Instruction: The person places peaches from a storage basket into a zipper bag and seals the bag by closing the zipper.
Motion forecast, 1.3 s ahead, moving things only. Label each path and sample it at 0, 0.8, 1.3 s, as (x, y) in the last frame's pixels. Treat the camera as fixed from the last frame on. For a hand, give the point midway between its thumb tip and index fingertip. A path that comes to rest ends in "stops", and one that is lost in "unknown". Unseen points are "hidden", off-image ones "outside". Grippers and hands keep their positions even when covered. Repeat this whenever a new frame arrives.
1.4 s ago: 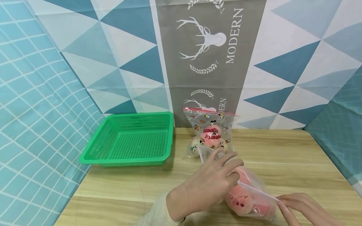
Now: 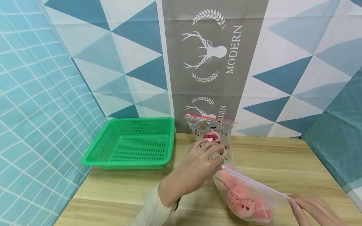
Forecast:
frosted zipper bag of peaches: (247, 195) (240, 192) (236, 184)
left hand: (219, 168) (200, 155) (191, 151)
right hand: (287, 203) (303, 190) (288, 165)

